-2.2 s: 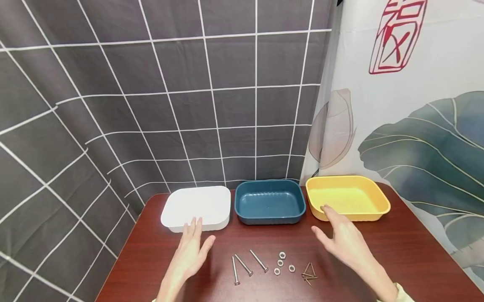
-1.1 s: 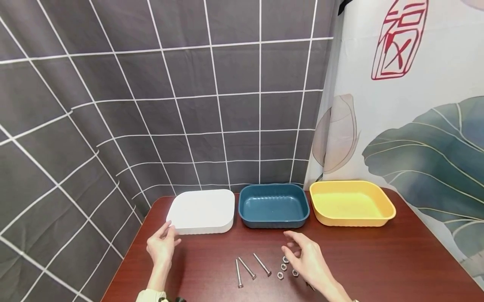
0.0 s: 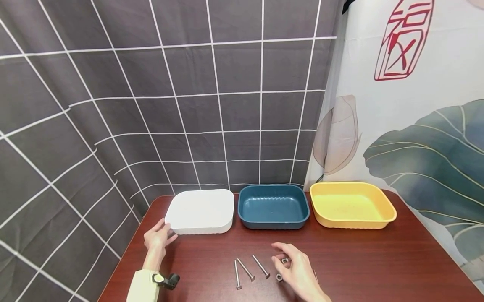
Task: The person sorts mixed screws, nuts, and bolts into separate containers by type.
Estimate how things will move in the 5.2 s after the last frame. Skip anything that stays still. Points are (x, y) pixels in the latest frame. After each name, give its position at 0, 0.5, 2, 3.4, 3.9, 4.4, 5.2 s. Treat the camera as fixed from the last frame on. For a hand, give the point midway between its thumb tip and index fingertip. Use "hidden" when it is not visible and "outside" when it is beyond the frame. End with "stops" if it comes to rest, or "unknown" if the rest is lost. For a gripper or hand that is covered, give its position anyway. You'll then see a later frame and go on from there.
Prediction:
long silver bolt: (261, 266) (261, 266) (257, 264) (259, 260) (252, 245) (237, 229) (224, 213)
right hand: (275, 255) (270, 254) (261, 257) (262, 262) (256, 246) (239, 228) (227, 212)

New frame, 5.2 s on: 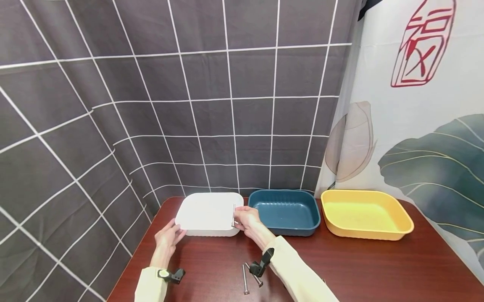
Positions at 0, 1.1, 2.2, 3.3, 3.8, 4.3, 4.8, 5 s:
long silver bolt: (234, 216) hidden (227, 224) stops
right hand: (236, 215) (244, 221) (255, 257) (256, 266) (256, 268) (255, 272) stops

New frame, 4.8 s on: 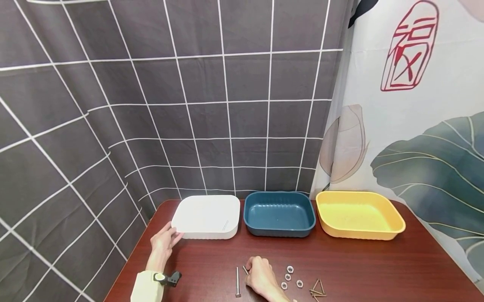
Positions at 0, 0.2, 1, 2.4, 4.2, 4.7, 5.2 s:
long silver bolt: (249, 275) (249, 277) (248, 271) (233, 224) (210, 301) stops
right hand: (251, 277) (252, 277) (250, 273) (235, 222) (211, 300) unknown

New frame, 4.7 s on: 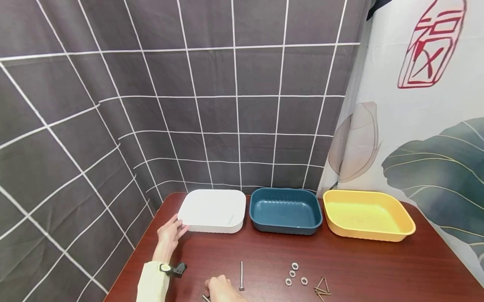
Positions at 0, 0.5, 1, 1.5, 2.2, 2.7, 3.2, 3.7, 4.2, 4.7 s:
long silver bolt: (213, 297) (211, 299) (220, 273) (229, 231) (226, 214) (218, 219) stops

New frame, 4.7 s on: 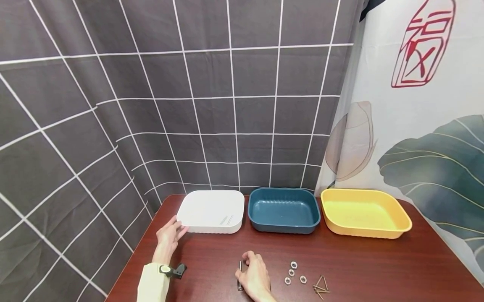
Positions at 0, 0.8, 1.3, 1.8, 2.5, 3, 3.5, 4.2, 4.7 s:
long silver bolt: (240, 276) (241, 275) (242, 273) (242, 258) (237, 227) (233, 213) (228, 214) (233, 219) (233, 219)
right hand: (243, 268) (244, 271) (245, 272) (242, 255) (238, 224) (235, 209) (231, 208) (243, 209) (258, 223)

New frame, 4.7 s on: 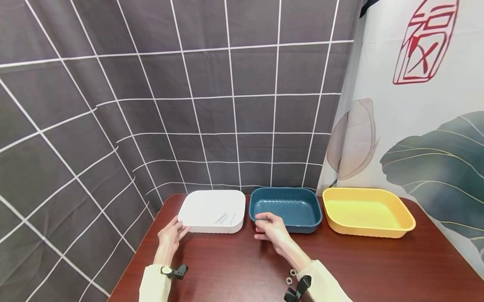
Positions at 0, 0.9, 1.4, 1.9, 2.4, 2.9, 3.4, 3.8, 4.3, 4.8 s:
left hand: (181, 221) (185, 227) (227, 227) (247, 221) (253, 219) stops
right hand: (259, 223) (280, 238) (287, 245) (293, 254) (296, 257) (299, 264) (299, 274) (298, 277) (297, 279) (304, 279)

